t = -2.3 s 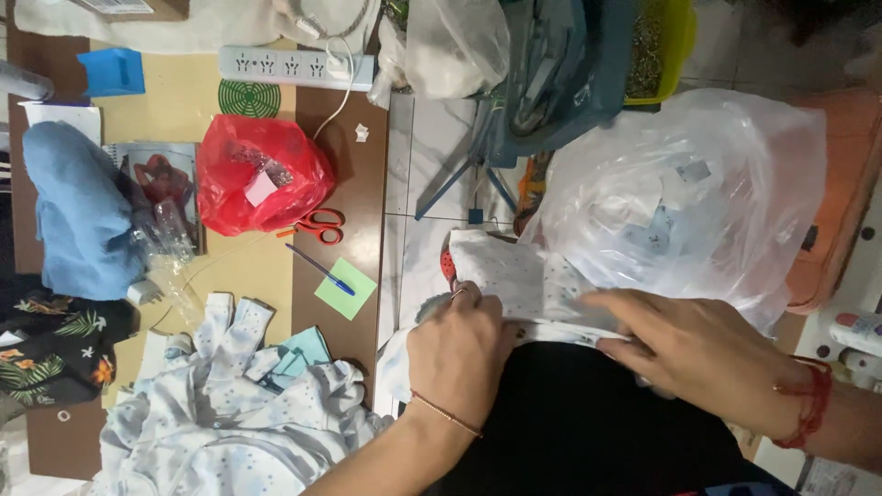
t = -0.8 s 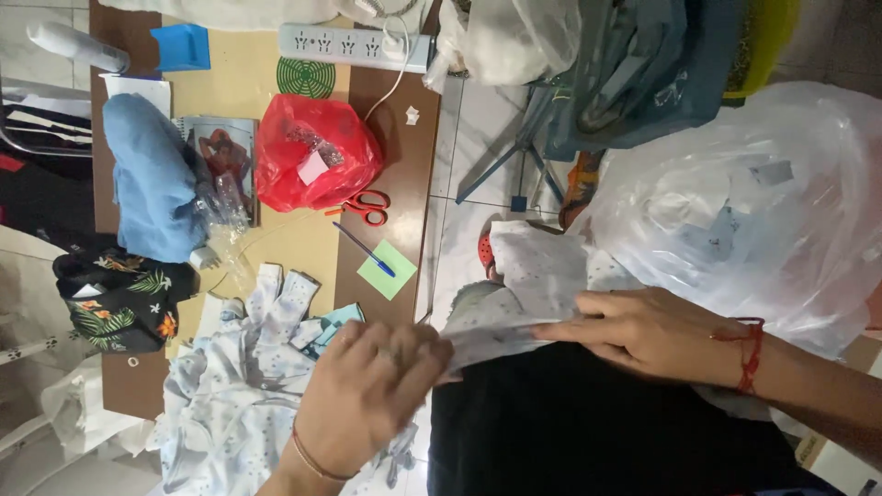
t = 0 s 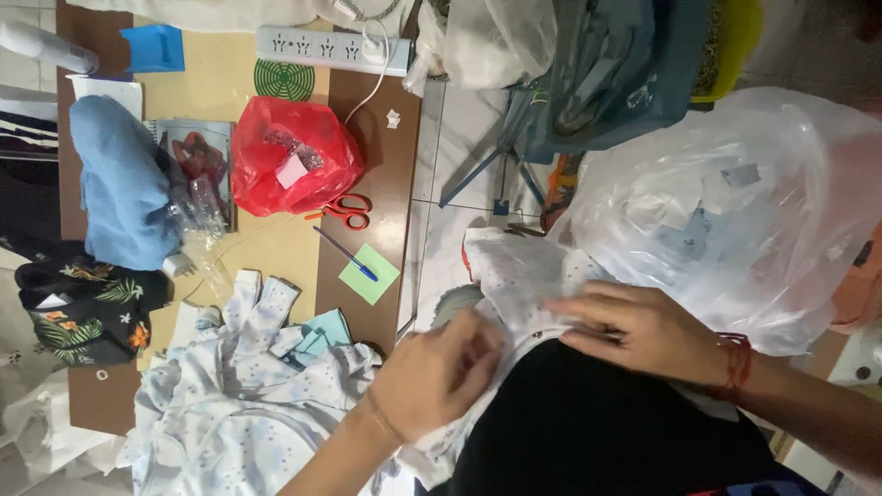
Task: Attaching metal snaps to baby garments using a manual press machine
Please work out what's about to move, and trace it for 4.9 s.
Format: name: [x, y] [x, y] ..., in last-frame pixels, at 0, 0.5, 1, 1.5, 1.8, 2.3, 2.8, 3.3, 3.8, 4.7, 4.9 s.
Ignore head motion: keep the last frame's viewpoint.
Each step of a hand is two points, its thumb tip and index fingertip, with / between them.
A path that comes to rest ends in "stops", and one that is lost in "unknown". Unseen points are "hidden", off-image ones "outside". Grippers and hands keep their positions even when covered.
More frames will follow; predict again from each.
white baby garment with blue print: [518, 300] [534, 289] [541, 257] [553, 208] [542, 187] [546, 175] [542, 182] [534, 286] [570, 269] [568, 247] [574, 236]
left hand: [489, 362]/[487, 354] [534, 344]/[518, 325] [527, 237]/[527, 233] [535, 166]/[526, 172] [532, 147]/[526, 152] [530, 151]/[519, 159] [525, 153]/[514, 158] [517, 318]/[527, 311] [579, 307]/[548, 296] [595, 279]/[568, 263] [596, 307]/[586, 289]
right hand: [566, 339]/[539, 303] [553, 342]/[543, 330] [562, 240]/[556, 248] [570, 164]/[571, 150] [554, 137]/[558, 121] [554, 146]/[560, 144] [563, 159]/[570, 167] [551, 286]/[551, 300] [581, 298]/[569, 300] [581, 264]/[579, 240] [672, 21]/[663, 42]

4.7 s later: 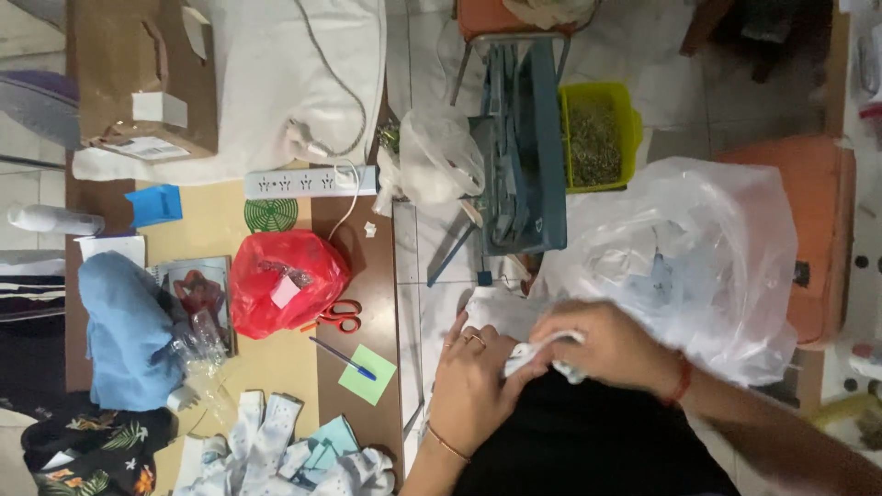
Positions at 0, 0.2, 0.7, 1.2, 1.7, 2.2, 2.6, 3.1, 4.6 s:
left hand: [545, 365]/[523, 352] [551, 388]/[542, 373] [540, 384]/[529, 366] [544, 372]/[534, 356] [548, 374]/[537, 358] [549, 381]/[537, 362] [552, 381]/[539, 363] [546, 378]/[537, 361] [500, 379]/[492, 365]
right hand: [537, 348]/[531, 328] [564, 146]/[561, 161] [553, 131]/[556, 134] [512, 236]/[500, 226] [586, 156]/[587, 154] [582, 161]/[585, 155] [590, 161]/[586, 155] [590, 162]/[588, 156] [553, 330]/[534, 314]

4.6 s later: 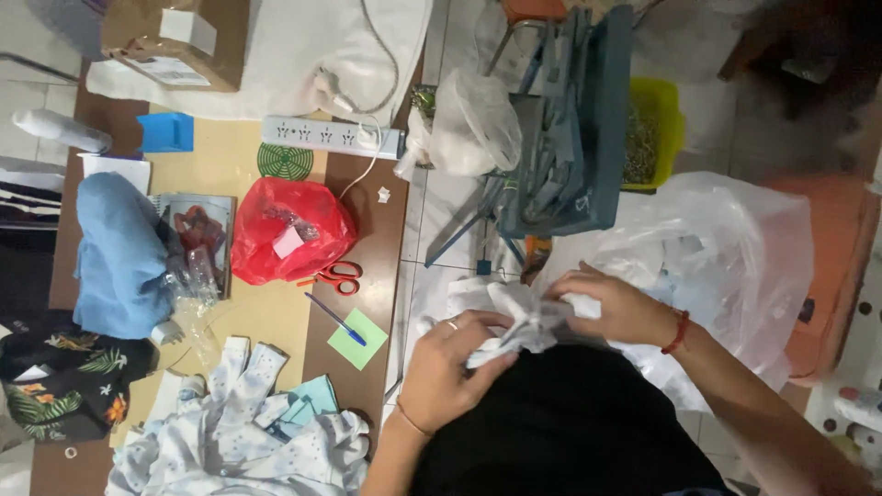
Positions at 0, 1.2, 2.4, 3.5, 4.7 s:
white baby garment with blue print: [521, 317] [569, 357] [530, 294] [512, 244] [504, 281]
left hand: [512, 354]/[503, 340] [547, 378]/[544, 369] [513, 284]/[511, 280] [506, 230]/[502, 229] [495, 271]/[494, 267]
right hand: [563, 319]/[546, 300] [643, 332]/[620, 320] [528, 260]/[528, 268] [513, 212]/[520, 202] [514, 211]/[520, 199]

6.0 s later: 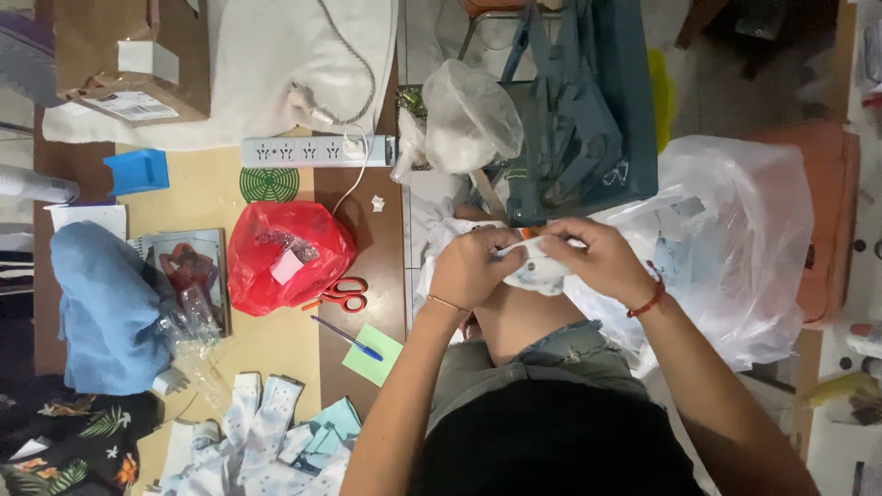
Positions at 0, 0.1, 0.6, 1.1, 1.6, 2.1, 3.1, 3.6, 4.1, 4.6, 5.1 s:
white baby garment with blue print: [537, 269] [538, 264] [533, 243] [538, 241] [539, 251] [553, 315] [602, 304] [581, 305] [572, 308] [580, 317] [594, 313]
left hand: [522, 256]/[519, 253] [521, 250]/[518, 247] [513, 226]/[510, 229] [507, 222]/[502, 234] [522, 242]/[521, 235] [555, 306]/[556, 299] [600, 299]/[583, 306] [606, 318]/[591, 325] [609, 322]/[591, 332] stops
right hand: [540, 246]/[539, 238] [543, 236]/[539, 232] [533, 201]/[534, 187] [538, 222]/[537, 206] [551, 230]/[551, 210] [566, 310]/[562, 310] [592, 299]/[593, 294] [596, 80]/[614, 94] [593, 94]/[594, 99] [536, 220]/[532, 202] [548, 239]/[548, 231]

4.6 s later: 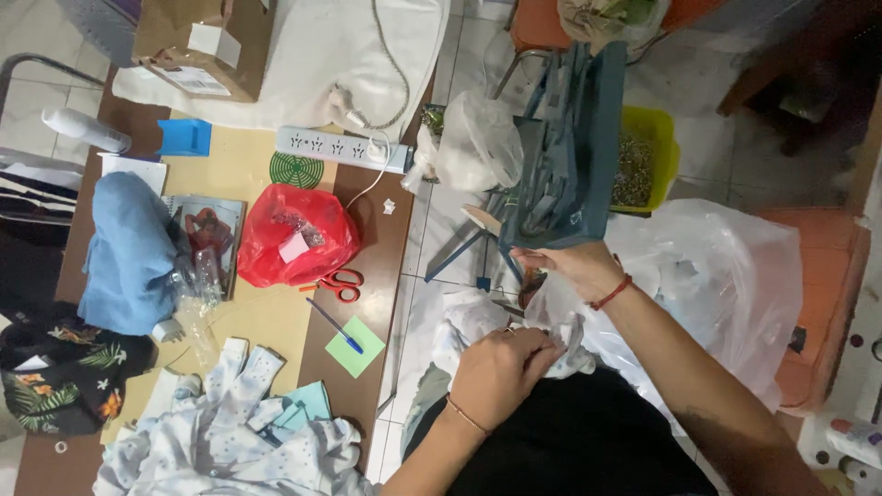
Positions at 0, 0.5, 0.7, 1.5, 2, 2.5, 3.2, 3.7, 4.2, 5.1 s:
left hand: [560, 350]/[547, 356] [564, 352]/[552, 355] [561, 350]/[549, 353] [565, 349]/[550, 353] [565, 349]/[550, 355] [565, 349]/[551, 354] [566, 349]/[551, 353] [563, 348]/[549, 351] [569, 358]/[561, 351] [479, 385]/[489, 351]
right hand: [522, 244]/[523, 227] [533, 265]/[534, 258] [540, 263]/[541, 254] [626, 182]/[620, 176] [624, 182]/[623, 181] [627, 181]/[621, 189] [547, 215]/[544, 205] [522, 233]/[529, 215] [511, 244]/[529, 234] [632, 428]/[641, 424]

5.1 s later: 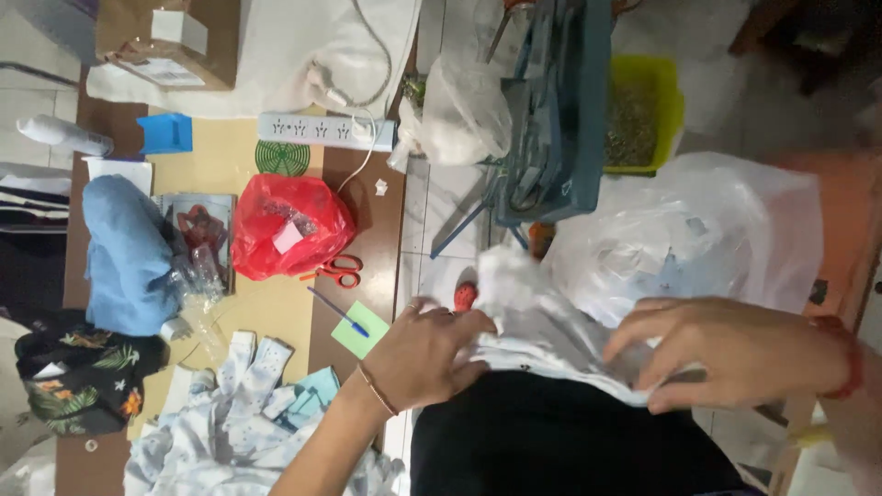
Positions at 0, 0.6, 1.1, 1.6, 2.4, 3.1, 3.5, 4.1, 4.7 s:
white baby garment with blue print: [540, 333] [495, 354] [477, 377] [506, 336] [511, 245] [530, 252] [518, 250] [531, 293] [635, 376]
left hand: [479, 368]/[488, 332] [435, 382]/[448, 370] [419, 417]/[440, 390] [490, 327]/[490, 323] [494, 211]/[489, 214] [489, 217]/[495, 204] [492, 223]/[493, 211] [509, 311]/[511, 319] [632, 380]/[607, 375]
right hand: [640, 406]/[650, 400] [514, 385]/[497, 357] [493, 373]/[492, 374] [512, 310]/[512, 317] [525, 217]/[528, 206] [532, 213]/[545, 183] [524, 211]/[524, 196] [540, 292]/[536, 289] [651, 372]/[625, 365]

